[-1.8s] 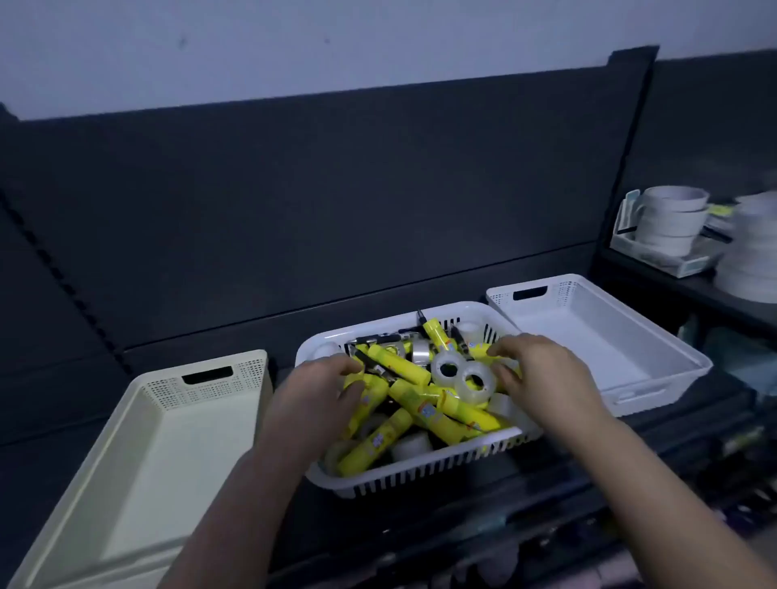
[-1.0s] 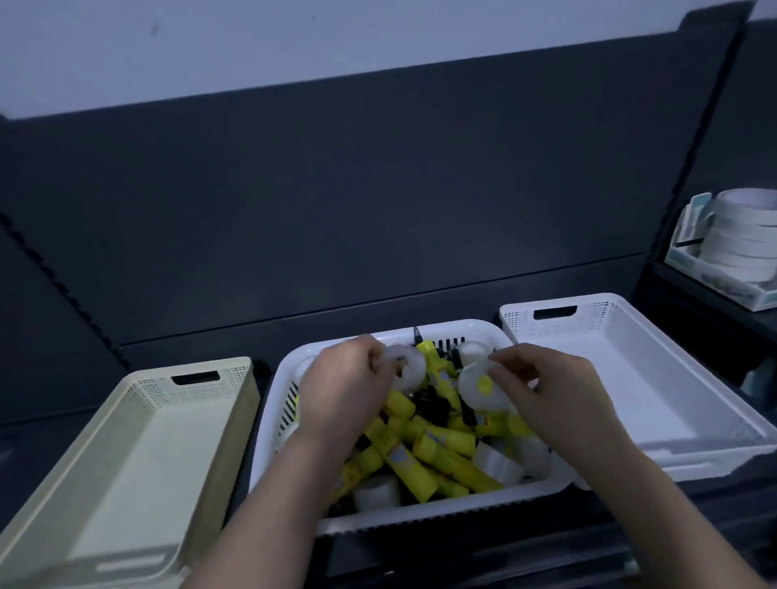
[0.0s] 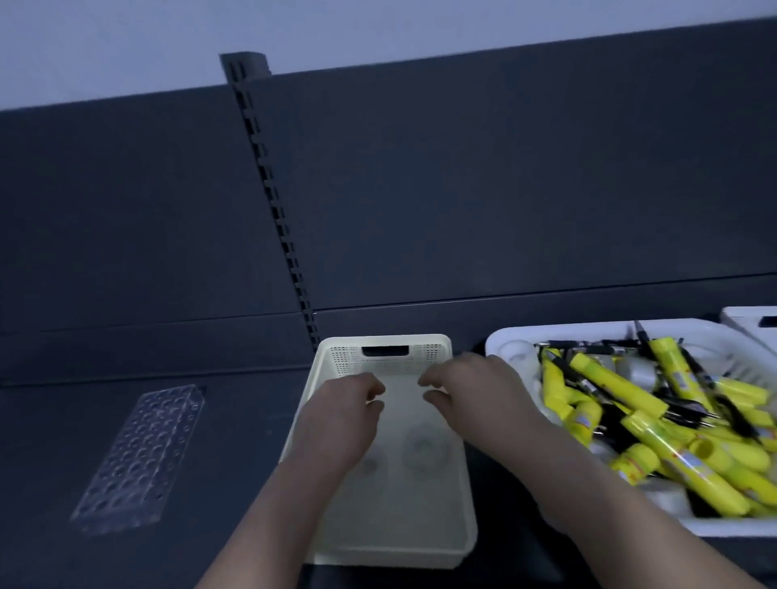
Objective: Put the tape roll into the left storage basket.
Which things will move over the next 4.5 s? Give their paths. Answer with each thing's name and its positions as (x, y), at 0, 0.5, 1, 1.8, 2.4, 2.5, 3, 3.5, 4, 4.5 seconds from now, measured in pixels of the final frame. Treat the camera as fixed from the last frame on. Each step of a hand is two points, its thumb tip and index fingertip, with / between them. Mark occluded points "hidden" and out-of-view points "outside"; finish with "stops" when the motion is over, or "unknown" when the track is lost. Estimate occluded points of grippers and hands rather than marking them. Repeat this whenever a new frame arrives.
yellow glue stick: hidden (586, 431) (620, 414) outside outside outside outside outside outside hidden
yellow glue stick: (686, 463) (686, 463) (727, 376) outside outside outside outside outside outside hidden
yellow glue stick: (680, 374) (680, 374) (680, 374) (680, 374) (680, 374) (680, 374) (680, 374) (718, 346) outside outside
left hand: (380, 392)/(384, 377) (558, 391)/(560, 378) (595, 412)/(587, 406) outside outside (722, 385)/(713, 381) (700, 368)/(676, 357) (726, 334)/(686, 317) outside outside
right hand: (421, 381)/(413, 371) (682, 411)/(670, 396) (720, 399)/(699, 371) outside outside outside outside outside outside outside

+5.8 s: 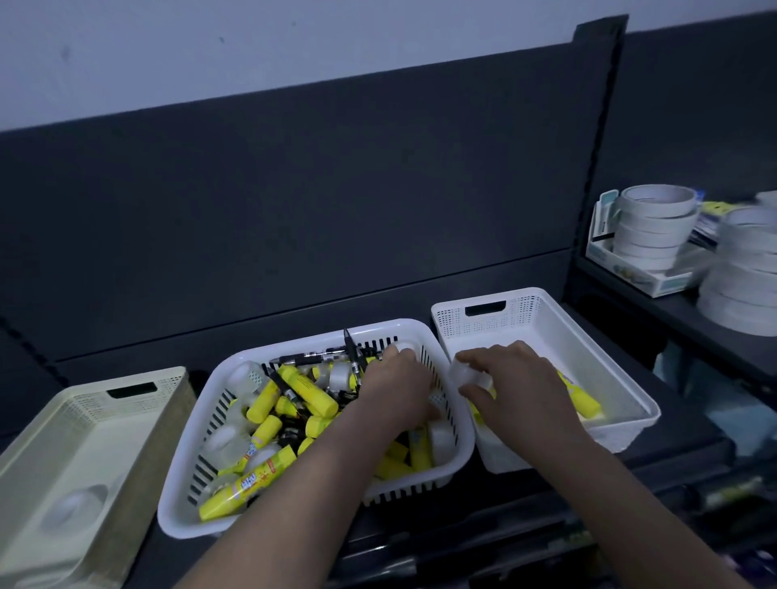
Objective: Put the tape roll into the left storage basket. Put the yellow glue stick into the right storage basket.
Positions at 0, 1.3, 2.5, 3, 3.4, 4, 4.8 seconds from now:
clear tape roll: (471, 378) (123, 439) (151, 427) (151, 427) hidden hidden hidden
clear tape roll: hidden (189, 392) (247, 375) (92, 443) (90, 463) (107, 458) (107, 458)
clear tape roll: hidden hidden (303, 384) (168, 421) (138, 437) (150, 428) (150, 428)
yellow glue stick: (308, 392) (308, 392) (308, 392) (308, 392) (308, 392) (308, 392) (332, 385)
left hand: (439, 402)/(427, 381) (54, 460)/(70, 434) (228, 381)/(235, 384) (57, 447)/(69, 439) (45, 461)/(67, 441) (202, 403)/(217, 391) (256, 465)/(245, 460)
right hand: (460, 380)/(452, 347) (83, 445)/(69, 425) (279, 397)/(274, 384) (130, 428)/(131, 417) (92, 452)/(98, 438) (263, 402)/(261, 392) (343, 398)/(341, 387)

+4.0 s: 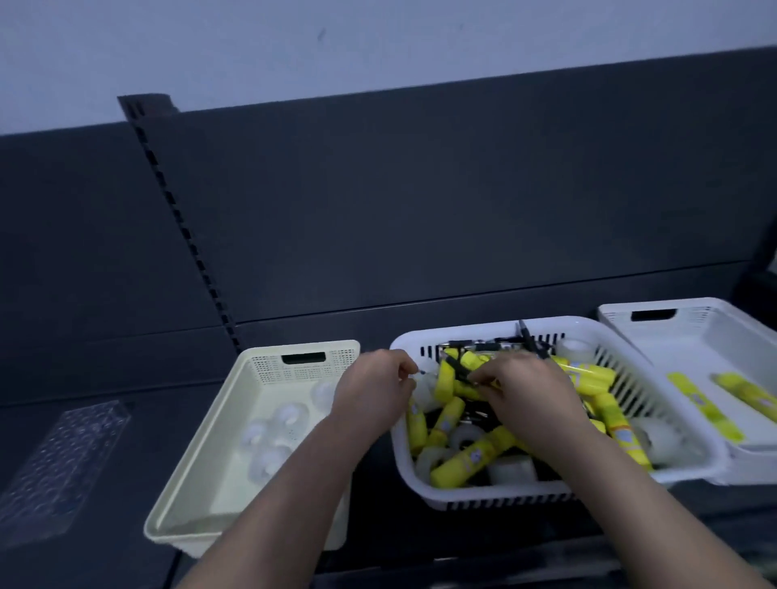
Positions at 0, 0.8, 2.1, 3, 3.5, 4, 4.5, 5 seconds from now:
yellow glue stick: (476, 362) (543, 372) hidden hidden hidden hidden hidden hidden
yellow glue stick: hidden hidden hidden (598, 446) (612, 366) (706, 351) hidden hidden
yellow glue stick: hidden hidden hidden (603, 374) (701, 374) (742, 381) hidden hidden
left hand: (408, 375)/(417, 365) (483, 441)/(469, 434) (627, 353)/(621, 344) (582, 442)/(585, 419) (610, 368)/(592, 379) (722, 346)/(687, 340) (698, 340)/(678, 349) (510, 368)/(510, 364)
right hand: (478, 381)/(466, 371) (565, 386)/(554, 375) (714, 364)/(685, 355) (630, 386)/(614, 374) (729, 387)/(732, 396) (762, 376)/(752, 377) (763, 359)/(732, 345) (608, 372)/(585, 366)

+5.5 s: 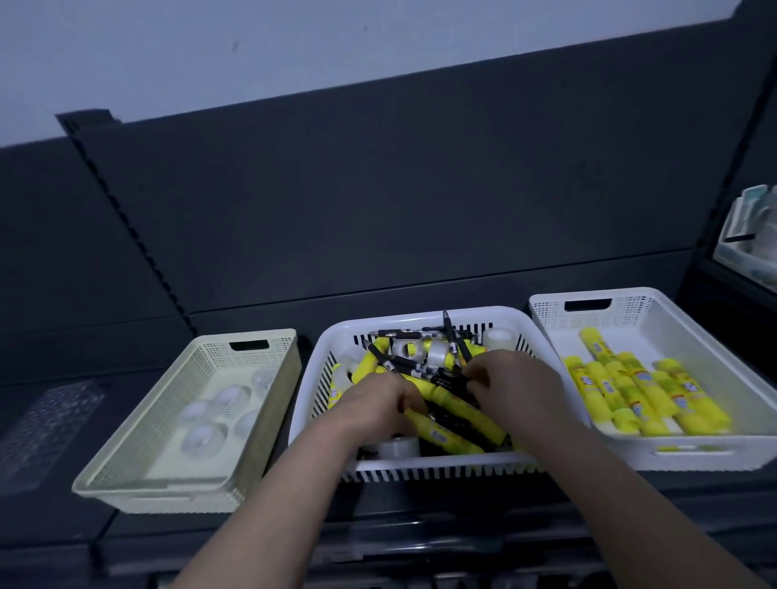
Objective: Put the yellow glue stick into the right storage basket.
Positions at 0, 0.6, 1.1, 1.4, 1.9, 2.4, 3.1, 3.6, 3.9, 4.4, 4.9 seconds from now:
yellow glue stick: (439, 434) (399, 400) (394, 351) (485, 329) (620, 344) hidden hidden hidden hidden hidden hidden
yellow glue stick: (467, 414) (425, 390) (451, 393) (552, 339) (643, 354) hidden hidden hidden hidden hidden hidden
yellow glue stick: hidden hidden hidden hidden (504, 371) (504, 371) (494, 327) (433, 340) (456, 330) (589, 350) (601, 358)
yellow glue stick: hidden hidden hidden hidden (514, 357) (514, 357) (514, 357) (476, 353) (481, 357) (652, 353) (648, 354)
left hand: (413, 424)/(427, 411) (368, 393)/(379, 382) (373, 354)/(375, 350) (461, 338)/(462, 339) (586, 337)/(585, 328) (488, 333)/(493, 327) (498, 324)/(485, 320) (431, 310)/(422, 315) (454, 297)/(443, 302) (587, 317)/(570, 316) (585, 326)/(577, 330)
right hand: (473, 374)/(460, 370) (452, 383)/(438, 382) (471, 398)/(463, 376) (554, 355)/(554, 330) (638, 363)/(640, 357) (566, 344)/(548, 338) (541, 346)/(521, 336) (500, 355)/(492, 345) (512, 358)/(499, 350) (669, 360)/(664, 351) (645, 346)/(629, 332)

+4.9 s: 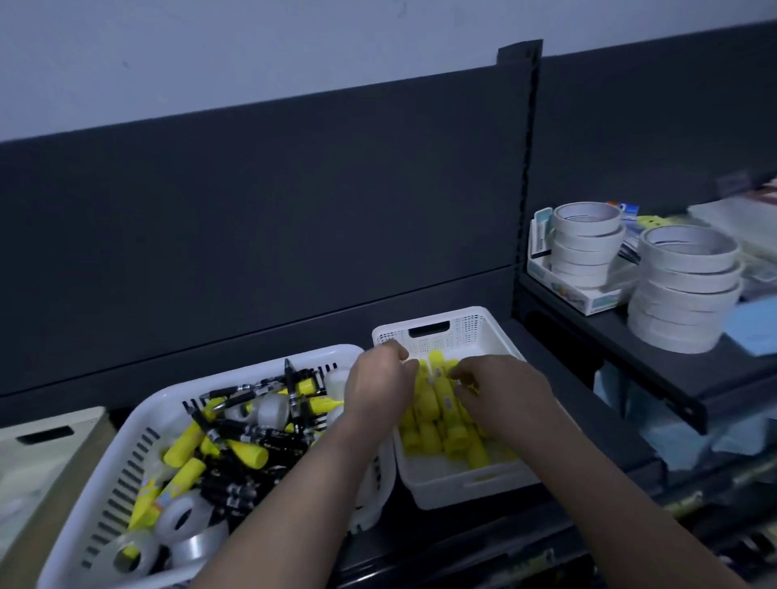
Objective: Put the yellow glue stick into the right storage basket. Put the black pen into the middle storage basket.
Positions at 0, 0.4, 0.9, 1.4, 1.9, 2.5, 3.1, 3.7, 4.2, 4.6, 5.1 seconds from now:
clear tape roll: hidden (336, 427) (315, 413) (294, 400) (37, 459) (12, 471) outside stops
clear tape roll: hidden (359, 479) (359, 479) (236, 485) (100, 491) hidden hidden outside hidden hidden hidden
clear tape roll: hidden hidden hidden hidden hidden (166, 456) (166, 456) (158, 441) (10, 473) outside outside
clear tape roll: (185, 517) (185, 517) (185, 517) (185, 517) (185, 517) (185, 517) (185, 517) (186, 517) (43, 506) outside hidden
left hand: (410, 359)/(405, 363) (300, 418)/(302, 409) (349, 411)/(340, 412) (291, 396)/(292, 405) (36, 453)/(26, 470) outside (98, 442)/(119, 428) (143, 436)/(146, 432) outside outside outside/(8, 473)
right hand: (453, 376)/(444, 361) (366, 405)/(354, 395) (365, 426)/(361, 413) (356, 455)/(345, 453) (99, 469)/(95, 451) outside (136, 454)/(139, 444) (185, 489)/(201, 482) (51, 467)/(70, 474) outside (2, 501)/(10, 495)

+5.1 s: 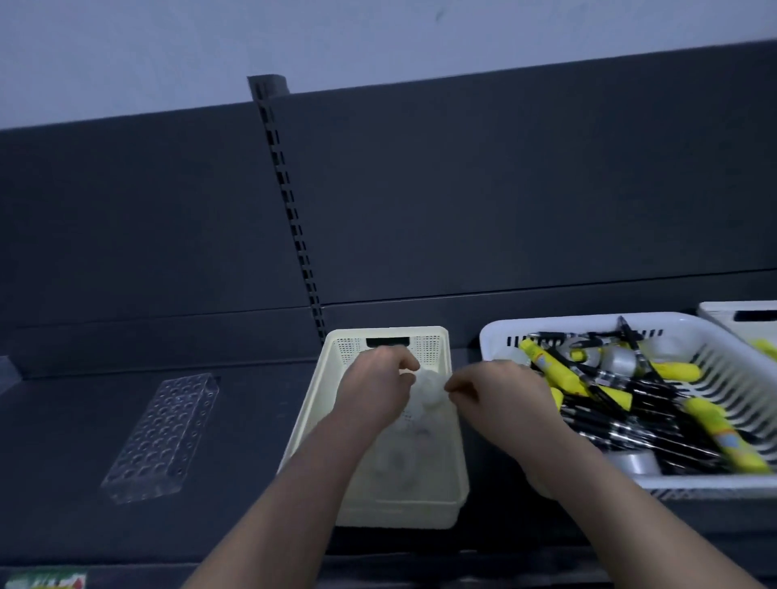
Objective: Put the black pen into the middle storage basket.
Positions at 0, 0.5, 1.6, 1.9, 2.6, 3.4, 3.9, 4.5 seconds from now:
clear tape roll: (550, 458) (550, 458) (360, 456) (352, 462) (332, 477) (332, 477) hidden hidden
clear tape roll: (631, 464) (631, 464) (408, 424) hidden hidden hidden hidden hidden
yellow glue stick: (544, 412) (544, 412) (544, 412) (544, 412) (539, 422) (519, 389) (742, 361) outside
yellow glue stick: (552, 368) (552, 368) (552, 368) (552, 368) (552, 368) (549, 358) outside outside
left hand: (410, 370)/(418, 363) (577, 426)/(567, 417) (340, 432)/(353, 423) (355, 407)/(373, 405) (537, 395)/(533, 396) (531, 356)/(506, 346) outside/(751, 337) outside
right hand: (455, 382)/(442, 380) (630, 426)/(622, 424) (409, 418)/(408, 416) (388, 445)/(388, 432) (624, 393)/(610, 386) (580, 366)/(586, 365) outside outside

